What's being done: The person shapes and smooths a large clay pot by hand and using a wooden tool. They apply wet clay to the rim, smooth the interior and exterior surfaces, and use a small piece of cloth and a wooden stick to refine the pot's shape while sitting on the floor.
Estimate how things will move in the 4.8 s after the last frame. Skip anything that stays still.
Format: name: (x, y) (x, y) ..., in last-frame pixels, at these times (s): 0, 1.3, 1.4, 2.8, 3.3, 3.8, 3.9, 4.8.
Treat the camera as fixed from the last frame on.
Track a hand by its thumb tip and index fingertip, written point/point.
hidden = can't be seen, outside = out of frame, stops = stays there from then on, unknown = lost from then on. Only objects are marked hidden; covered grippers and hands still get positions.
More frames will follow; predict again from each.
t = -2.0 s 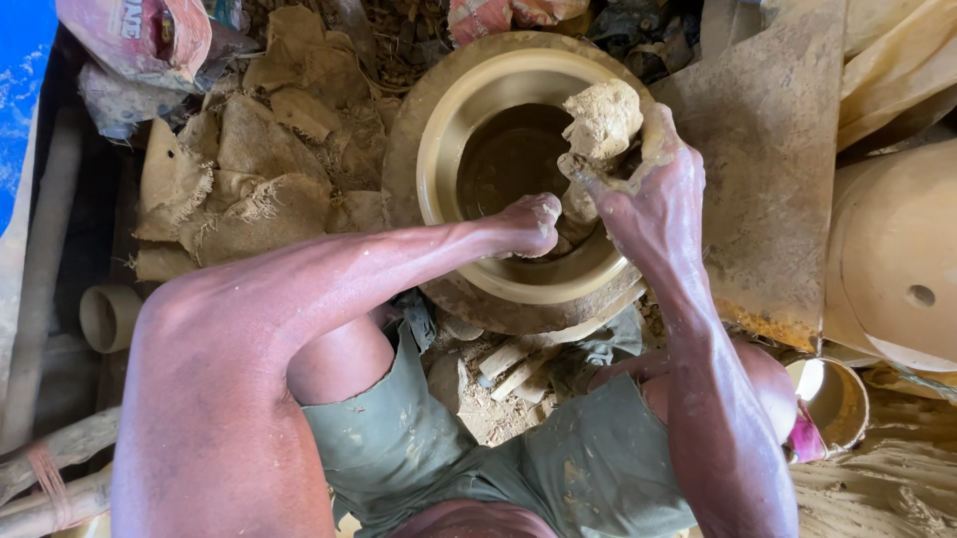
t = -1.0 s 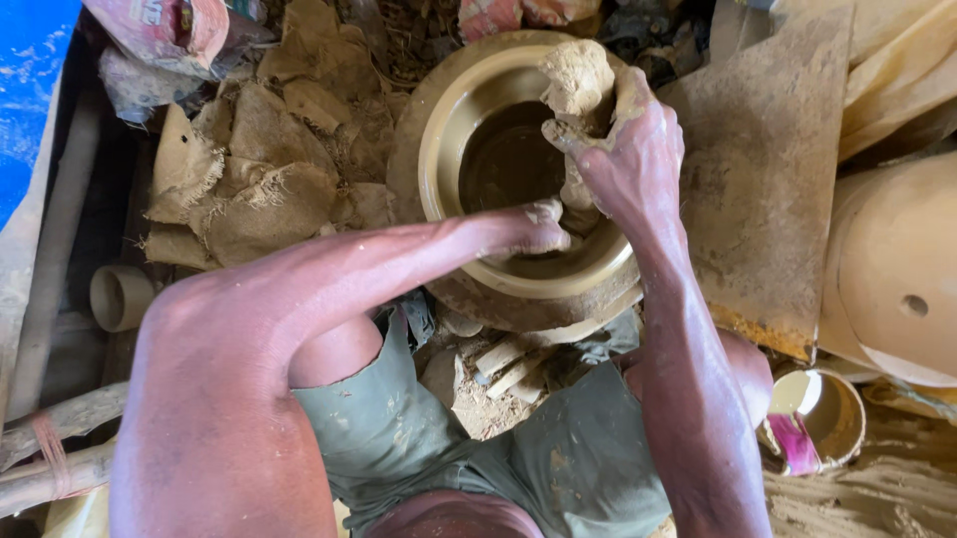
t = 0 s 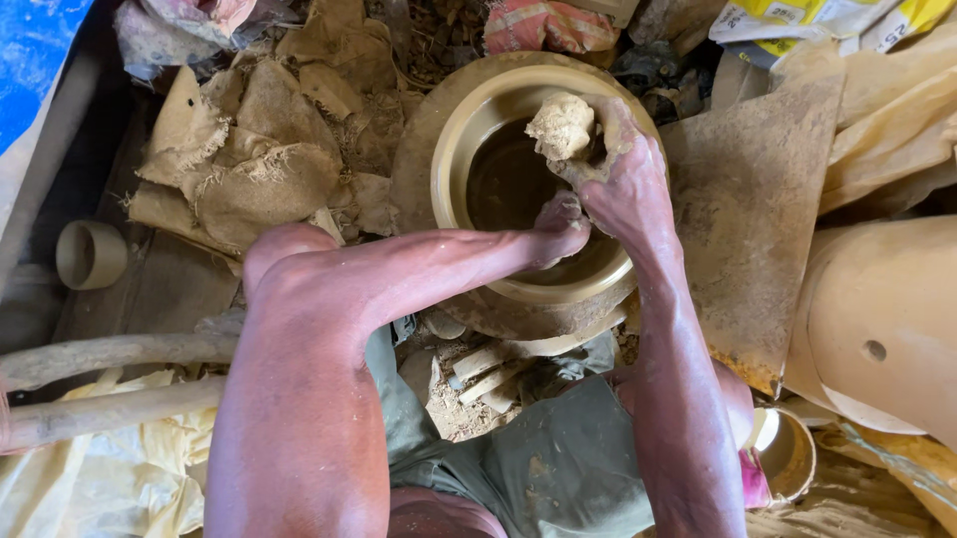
large clay pot: (544, 182) (556, 182) (555, 185) (550, 185) (551, 181) (563, 178) (566, 174) (557, 182)
thick roll of wet clay: (565, 145) (598, 184) (596, 185) (596, 174) (596, 173) (611, 186) (613, 185) (603, 172)
left hand: (578, 238)/(587, 216) (560, 247)/(566, 235) (558, 252)/(567, 233) (581, 216)/(587, 221) (582, 226)/(592, 223) (580, 229)/(593, 212) (573, 236)/(587, 218) (574, 237)/(595, 209)
right hand: (572, 162)/(586, 106) (612, 187)/(612, 138) (604, 188)/(607, 139) (597, 184)/(577, 138) (567, 198)/(587, 150) (620, 192)/(605, 155) (622, 189)/(606, 153) (612, 185)/(590, 157)

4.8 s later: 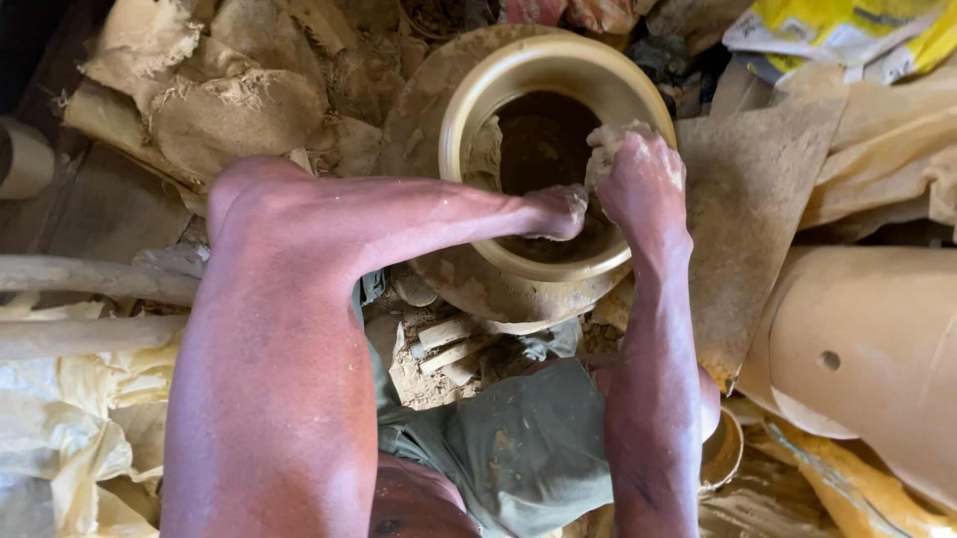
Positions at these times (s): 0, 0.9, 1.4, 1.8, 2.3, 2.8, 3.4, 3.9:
thick roll of wet clay: (606, 152) (591, 150) (599, 166) (588, 152) (589, 154) (592, 162) (591, 170) (592, 176)
left hand: (564, 218)/(587, 192) (571, 216)/(589, 198) (571, 212)/(583, 197) (573, 217)/(583, 202) (577, 209)/(580, 196) (582, 209)/(585, 201) (588, 191)/(584, 183) (594, 197)/(589, 194)
right hand: (619, 167)/(599, 135) (589, 166)/(575, 138) (619, 185)/(619, 174) (600, 163)/(593, 152) (600, 161)/(599, 152) (600, 176)/(601, 166) (695, 136)/(710, 92) (705, 135)/(728, 92)

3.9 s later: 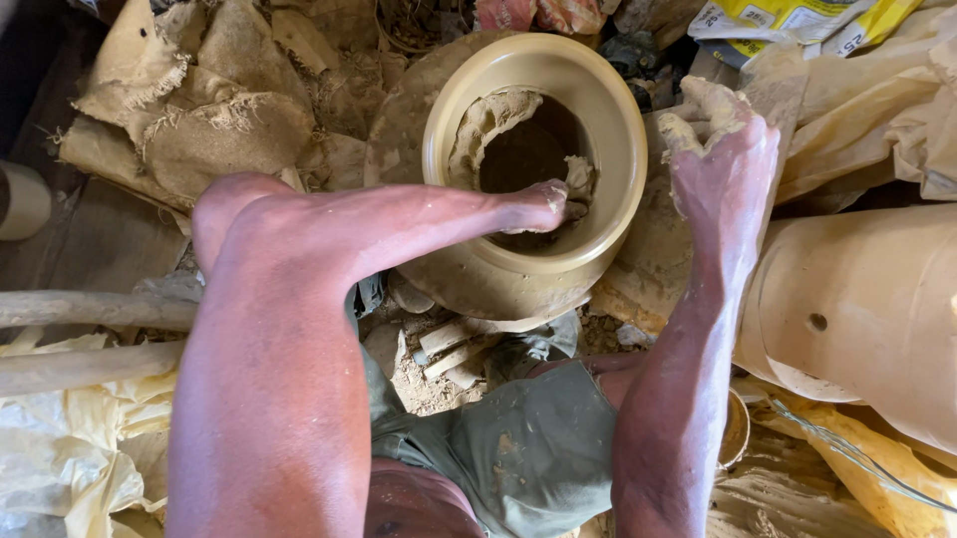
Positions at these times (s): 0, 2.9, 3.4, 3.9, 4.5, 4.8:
large clay pot: (534, 154) (556, 178) stops
round potter's wheel: (501, 175) (514, 209) stops
lump of wet clay: hidden hidden outside (564, 332) (597, 408) (607, 393)
right hand: (673, 130)/(692, 88) outside outside (709, 476)/(659, 426) (564, 424)/(580, 367) (556, 404)/(577, 372)

